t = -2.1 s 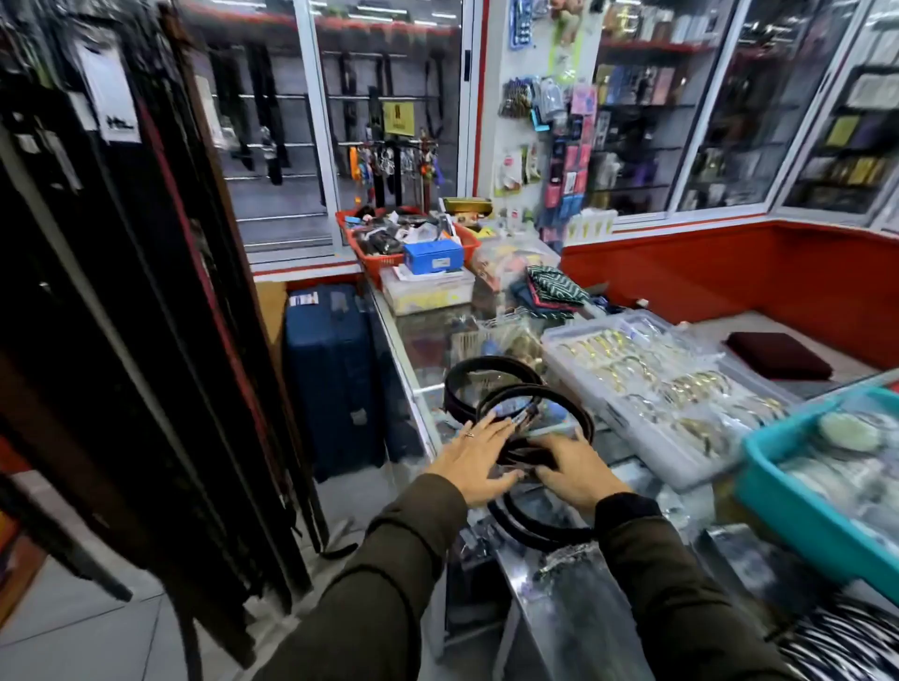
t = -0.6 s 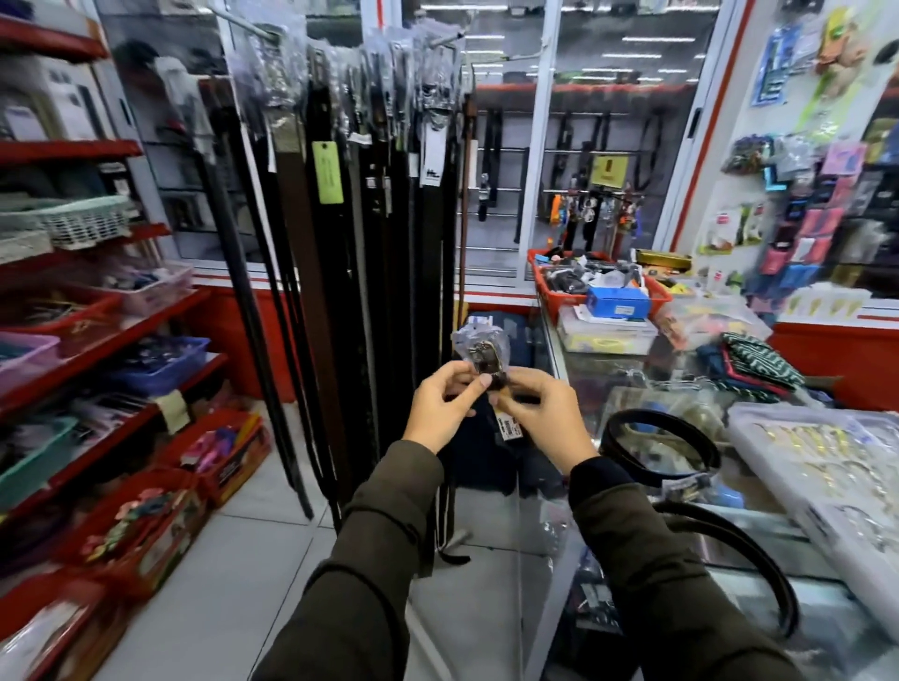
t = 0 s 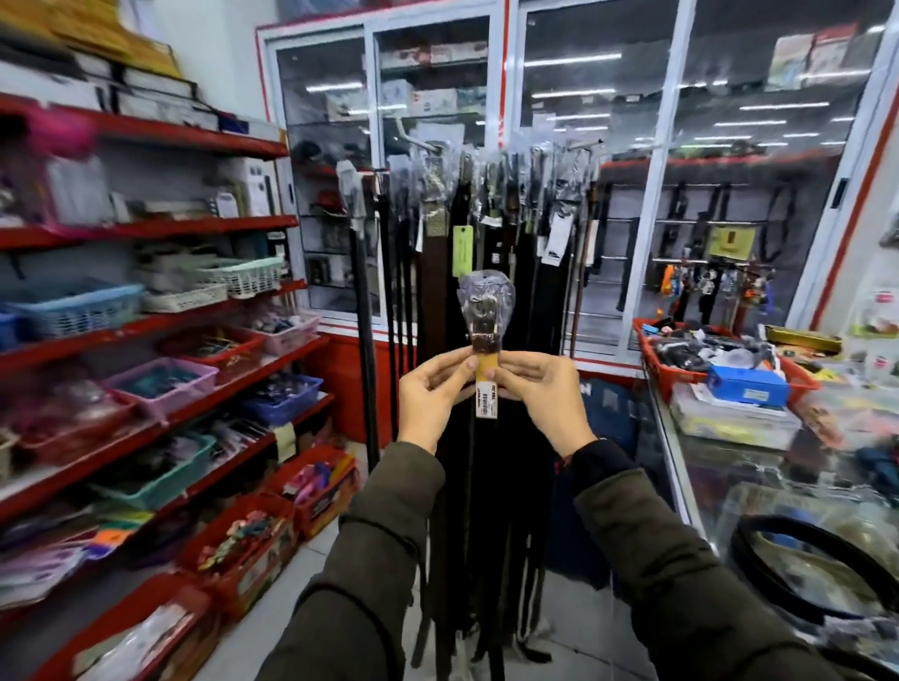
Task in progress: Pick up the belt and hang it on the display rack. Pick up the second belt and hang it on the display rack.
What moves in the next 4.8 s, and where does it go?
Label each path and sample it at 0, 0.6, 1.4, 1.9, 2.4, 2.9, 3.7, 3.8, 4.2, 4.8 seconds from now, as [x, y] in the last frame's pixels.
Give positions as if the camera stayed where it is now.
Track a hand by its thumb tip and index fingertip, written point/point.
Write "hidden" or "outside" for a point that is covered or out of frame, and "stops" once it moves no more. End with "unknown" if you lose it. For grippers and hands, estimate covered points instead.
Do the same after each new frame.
black belt with wrapped buckle and yellow tag: [487, 470] [412, 342] [419, 327] [422, 359] stops
black belt with silver buckle and yellow tag: [854, 664] [854, 664] [854, 664] [854, 664] [854, 664] [854, 664] outside [815, 664] [687, 592] [560, 550]
left hand: [473, 363]/[474, 353] [397, 207]/[398, 201] [410, 205]/[409, 200] [452, 302]/[438, 265] [585, 462]/[579, 422] outside/[826, 659] outside [739, 649]/[762, 633] [634, 507]/[620, 490] [557, 451]/[555, 440]
right hand: [489, 371]/[489, 355] [419, 217]/[422, 201] [430, 214]/[432, 204] [489, 304]/[504, 268] [630, 468]/[643, 433] outside outside outside [661, 563]/[660, 541] [572, 477]/[572, 470]

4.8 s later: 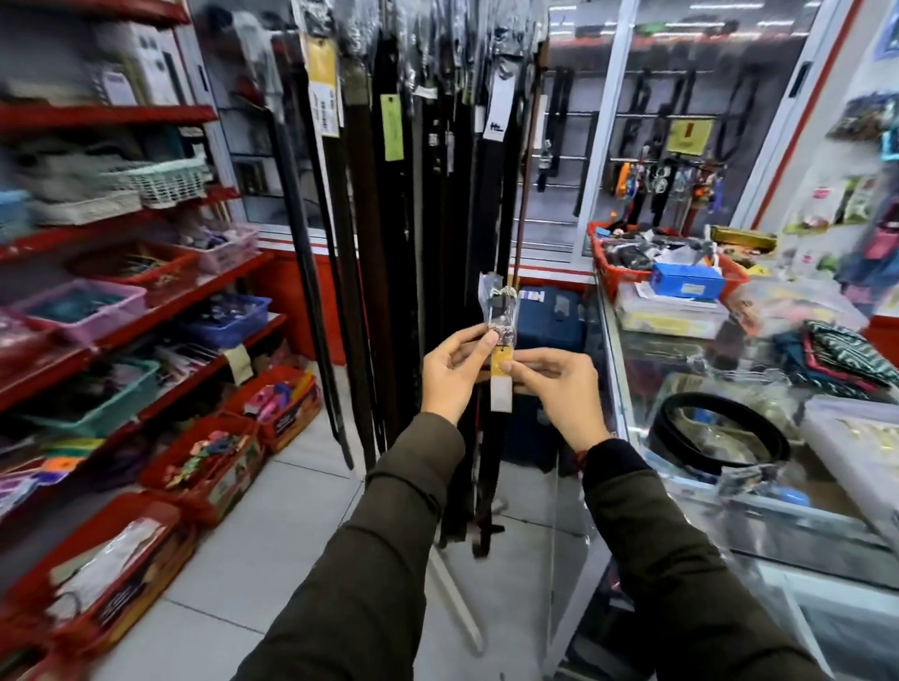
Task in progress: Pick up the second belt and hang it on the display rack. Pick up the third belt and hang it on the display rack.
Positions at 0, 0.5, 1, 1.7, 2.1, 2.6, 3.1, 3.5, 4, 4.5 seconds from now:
black belt with silver buckle and yellow tag: [493, 428] [408, 345] [316, 197] [326, 219] [359, 247] stops
black belt with wrapped buckle and tan label: [719, 435] [719, 435] [719, 435] [719, 435] [719, 435] [719, 435] [719, 435] [723, 435] [674, 430] [600, 409]
left hand: [494, 340]/[492, 328] [395, 222]/[407, 220] [293, 11]/[306, 18] [316, 69]/[301, 44] [444, 208]/[421, 150] [575, 364]/[571, 323] [716, 467]/[706, 427] [718, 472]/[703, 459] [655, 437]/[642, 431] [575, 354]/[561, 343]
right hand: [507, 363]/[508, 357] [418, 225]/[417, 216] [323, 24]/[327, 12] [367, 79]/[360, 68] [479, 211]/[488, 177] [617, 368]/[626, 337] [765, 475]/[776, 426] [780, 486]/[751, 467] [697, 465]/[691, 452] [597, 396]/[599, 381]

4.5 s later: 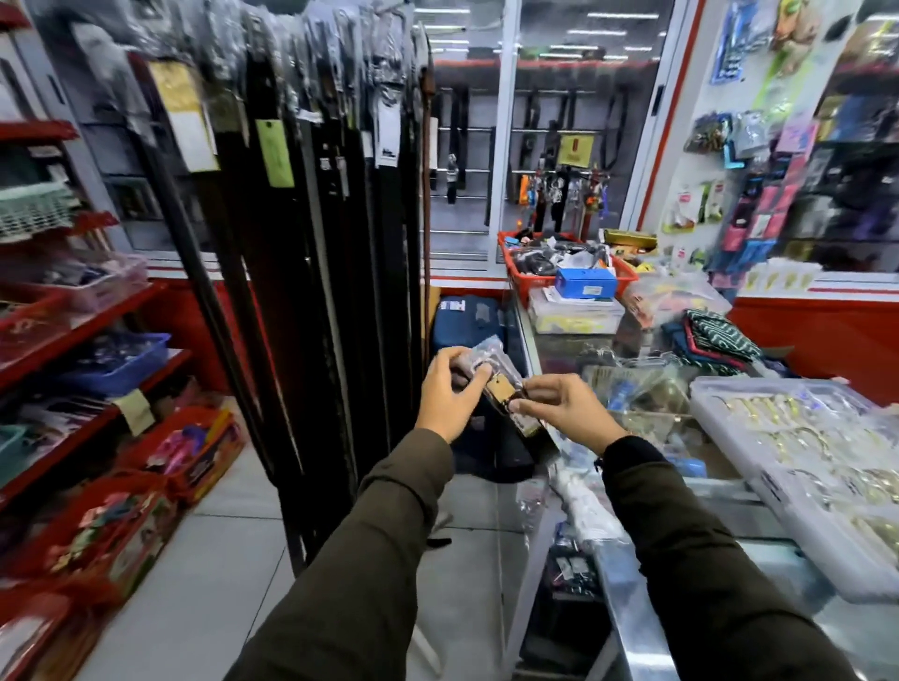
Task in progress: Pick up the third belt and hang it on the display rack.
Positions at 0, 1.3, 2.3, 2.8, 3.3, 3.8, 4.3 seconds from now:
black belt with wrapped buckle and tan label: [517, 418] [432, 276] [404, 245] stops
left hand: [486, 370]/[473, 359] [414, 155]/[409, 151] [399, 100]/[387, 74] [398, 135]/[387, 72] [297, 125]/[266, 45] [180, 129]/[152, 56] [207, 133]/[170, 55]
right hand: [511, 409]/[511, 393] [439, 151]/[442, 134] [450, 115]/[451, 77] [412, 130]/[413, 76] [336, 131]/[347, 76] [218, 170]/[206, 100] [244, 175]/[226, 99]

